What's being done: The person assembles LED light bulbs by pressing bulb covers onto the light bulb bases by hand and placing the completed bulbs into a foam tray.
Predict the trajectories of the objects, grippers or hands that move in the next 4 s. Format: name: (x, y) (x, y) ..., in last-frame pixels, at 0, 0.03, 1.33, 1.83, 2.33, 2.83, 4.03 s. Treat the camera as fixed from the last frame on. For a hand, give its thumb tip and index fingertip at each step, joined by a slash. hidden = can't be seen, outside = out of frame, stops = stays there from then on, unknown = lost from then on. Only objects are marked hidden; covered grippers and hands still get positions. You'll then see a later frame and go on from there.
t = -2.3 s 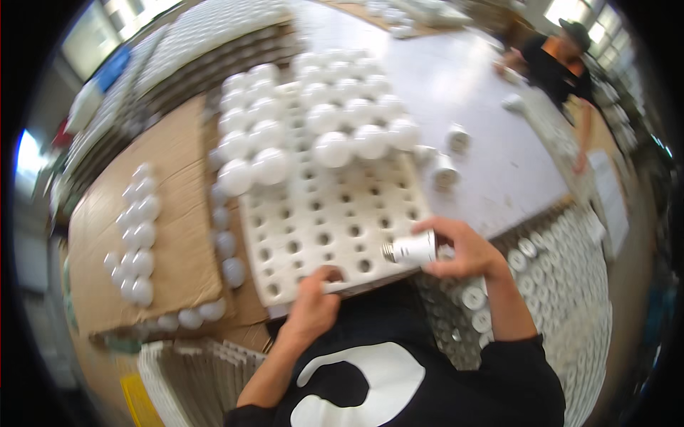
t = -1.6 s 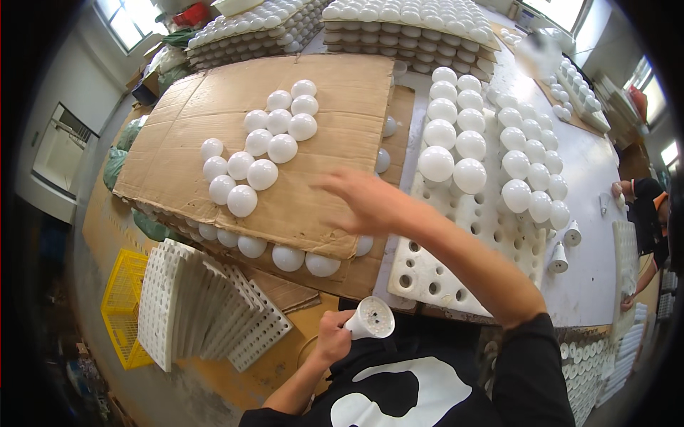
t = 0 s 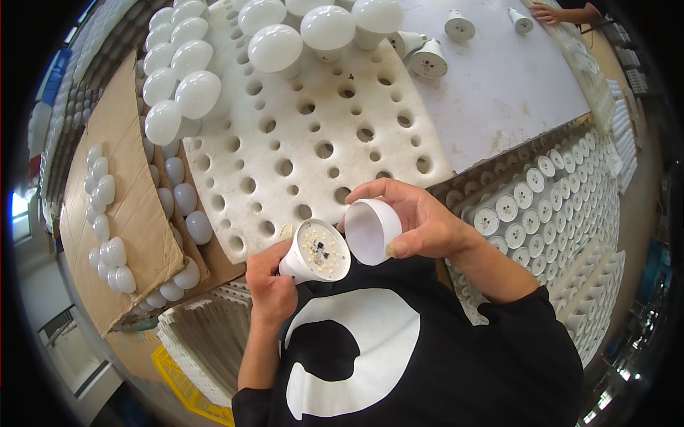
white LED bulb base: (316, 253) (317, 255) (320, 261) (311, 267) (305, 279) (326, 295) (307, 261)
white dome bulb cover: (372, 231) (366, 235) (339, 258) (371, 254) (375, 274) (340, 297) (309, 255)
left hand: (286, 276)/(301, 242) (286, 277)/(300, 243) (300, 278)/(301, 267) (298, 278)/(297, 261) (291, 287)/(301, 277) (303, 307)/(308, 299) (291, 277)/(306, 271)
right hand: (392, 250)/(349, 197) (390, 254)/(347, 200) (363, 284)/(331, 225) (343, 273)/(321, 235) (330, 262)/(316, 257) (339, 260)/(325, 278) (337, 286)/(301, 222)

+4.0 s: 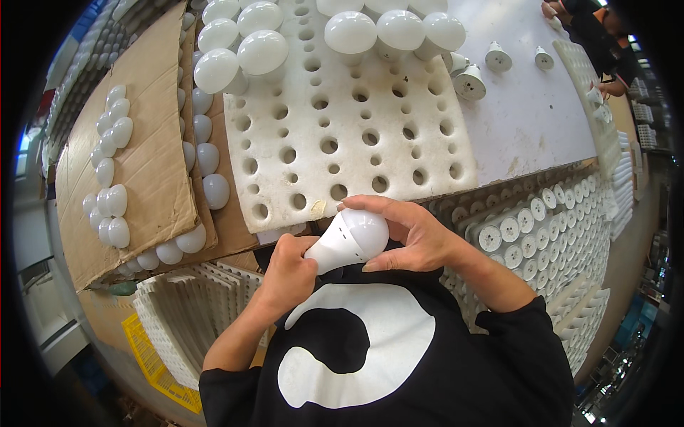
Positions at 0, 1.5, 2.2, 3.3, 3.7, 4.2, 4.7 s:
white LED bulb base: (469, 82) (469, 82) (476, 92) (250, 286) (245, 271) (305, 256) (294, 271)
white dome bulb cover: (366, 232) (211, 116) stops
white dome bulb cover: (116, 200) (116, 200) (116, 200) (113, 206) (169, 203) (345, 214) (350, 232)
left hand: (313, 259)/(328, 256) (260, 281)/(265, 262) (292, 272)/(304, 251) (241, 306)/(254, 298) (241, 291)/(250, 282) (289, 265)/(297, 251) (280, 278)/(286, 257)
right hand: (368, 272)/(345, 202) (342, 87)/(351, 43) (458, 97)/(475, 87) (124, 211)/(104, 209) (173, 223)/(155, 193) (367, 216)/(322, 185) (367, 259)/(328, 199)

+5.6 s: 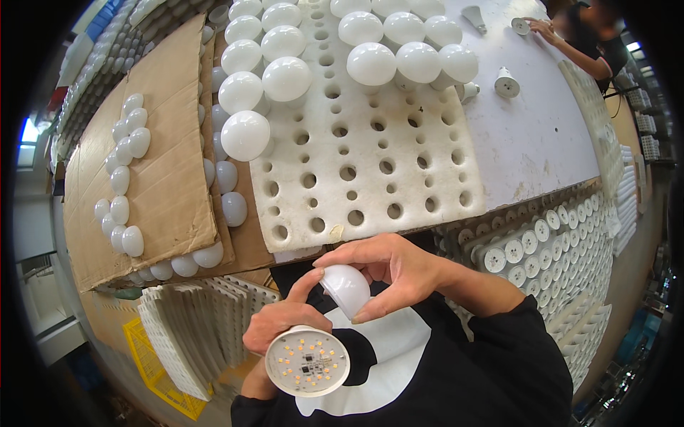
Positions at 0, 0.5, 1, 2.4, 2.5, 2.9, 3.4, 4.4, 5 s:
white LED bulb base: (307, 361) (302, 367) (309, 268) (363, 242) (363, 243) (366, 249) (369, 259) (365, 284) (334, 249)
white dome bulb cover: (346, 289) (370, 253) (418, 206) (404, 232) (404, 234) (404, 245) (405, 249) (400, 279) (372, 236)
left hand: (324, 320)/(311, 336) (329, 335)/(319, 337) (264, 260)/(331, 264) (338, 256)/(339, 245) (339, 259)/(340, 246) (341, 264)/(344, 251) (337, 271)/(338, 271) (336, 294)/(345, 290) (306, 259)/(318, 250)
right hand: (362, 320)/(318, 264) (373, 286)/(349, 219) (420, 239)/(400, 169) (399, 265)/(382, 209) (397, 261)/(380, 216) (396, 215)/(370, 224) (391, 218)/(373, 238) (386, 238)/(365, 266) (367, 267)/(347, 210)

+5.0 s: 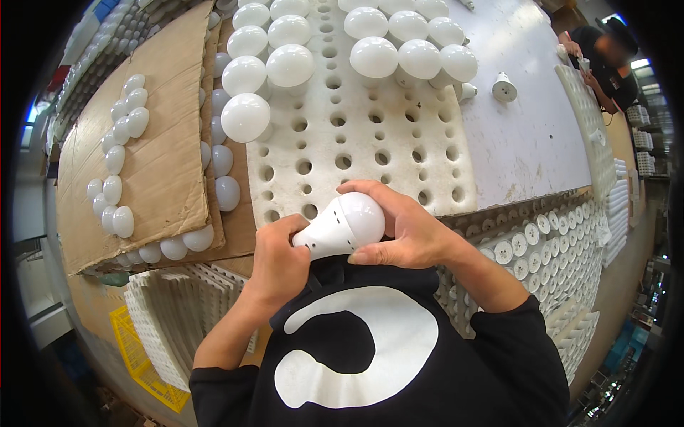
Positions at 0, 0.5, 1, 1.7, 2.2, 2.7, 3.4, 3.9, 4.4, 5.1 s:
white LED bulb base: (324, 234) (328, 234) (332, 216) hidden hidden hidden hidden hidden hidden hidden
white LED bulb base: (504, 88) (504, 88) (504, 88) (504, 88) (493, 85) (511, 76) (263, 293) (252, 280) (238, 278) (316, 262)
white dome bulb cover: (362, 219) (359, 221) (355, 201) (292, 103) stops
white dome bulb cover: (123, 222) (123, 222) (123, 222) (123, 222) (123, 222) (123, 222) hidden hidden (214, 199) (433, 219)
white dome bulb cover: (109, 220) (109, 220) (109, 220) (109, 220) (109, 220) (109, 220) (117, 201) (124, 185) (133, 177) (133, 177)
left hand: (295, 243)/(307, 234) (306, 242)/(309, 238) (313, 238)/(315, 225) (281, 212)/(293, 197) (280, 213)/(289, 199) (307, 209)/(316, 199) (240, 307)/(252, 301) (233, 295)/(244, 284) (212, 295)/(237, 268) (295, 259)/(310, 246)
right hand: (356, 251)/(338, 194) (355, 263)/(337, 192) (351, 239)/(350, 174) (318, 125)/(322, 71) (479, 84)/(501, 80) (524, 97)/(516, 63) (114, 263)/(96, 241) (138, 216)/(118, 190) (195, 190)/(207, 176) (465, 261)/(409, 183)

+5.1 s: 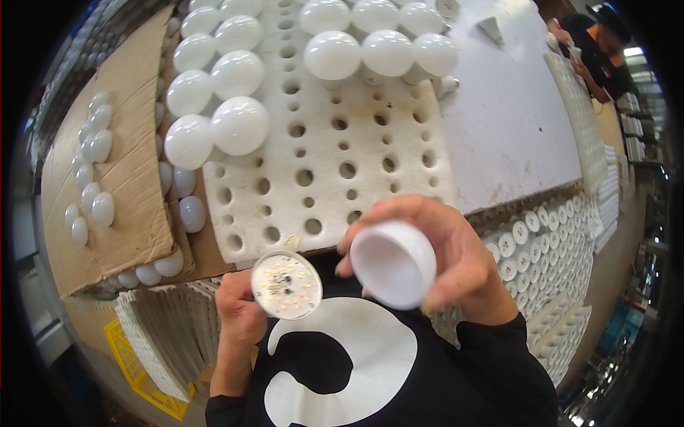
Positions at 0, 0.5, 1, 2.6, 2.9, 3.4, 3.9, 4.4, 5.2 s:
white LED bulb base: (286, 285) (296, 287) (291, 290) (316, 325) (322, 292) (325, 248) (316, 240) (320, 231) (321, 228)
white dome bulb cover: (392, 264) (337, 268) (331, 270) (345, 322) (358, 277) (362, 236) (353, 233) (353, 219) (350, 212)
left hand: (261, 290)/(275, 276) (277, 303)/(284, 282) (275, 307)/(276, 288) (287, 332)/(301, 324) (300, 300)/(316, 310) (297, 264)/(312, 249) (296, 256)/(294, 246) (301, 249)/(300, 238) (299, 245)/(310, 238)
right hand: (429, 311)/(365, 217) (354, 303)/(314, 235) (348, 307)/(310, 234) (331, 291)/(316, 309) (341, 277)/(317, 254) (362, 272)/(337, 202) (346, 268)/(333, 203) (355, 249)/(342, 189) (353, 254)/(346, 185)

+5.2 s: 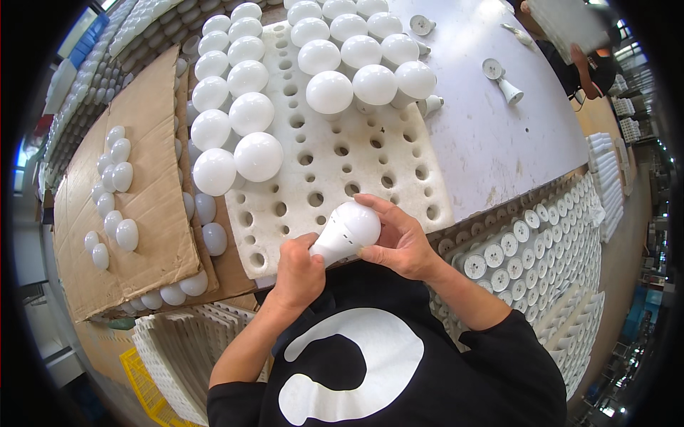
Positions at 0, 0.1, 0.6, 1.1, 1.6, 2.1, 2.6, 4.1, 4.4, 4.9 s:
white LED bulb base: (431, 105) (431, 105) (431, 105) (421, 106) (448, 139) (282, 244) (195, 292) (323, 253) (328, 257) (329, 261)
white dome bulb cover: (359, 222) (358, 214) (342, 135) stops
white dome bulb cover: (127, 235) (127, 235) (127, 235) (127, 235) (127, 235) (127, 235) (127, 235) (398, 217) (399, 217) (388, 243)
left hand: (317, 258)/(326, 252) (314, 247)/(322, 239) (296, 238)/(308, 231) (293, 239)/(305, 231) (304, 251)/(322, 233) (273, 251)/(279, 241) (190, 298)/(199, 283) (304, 265)/(317, 269) (301, 268)/(314, 268) (306, 285)/(324, 268)
right hand: (364, 258)/(355, 201) (362, 244)/(360, 186) (344, 162)/(343, 115) (433, 118)/(427, 96) (443, 164)/(444, 132) (280, 293)/(250, 235) (148, 260)/(132, 230) (420, 211)/(386, 188) (424, 210)/(386, 189) (412, 252)/(368, 208)

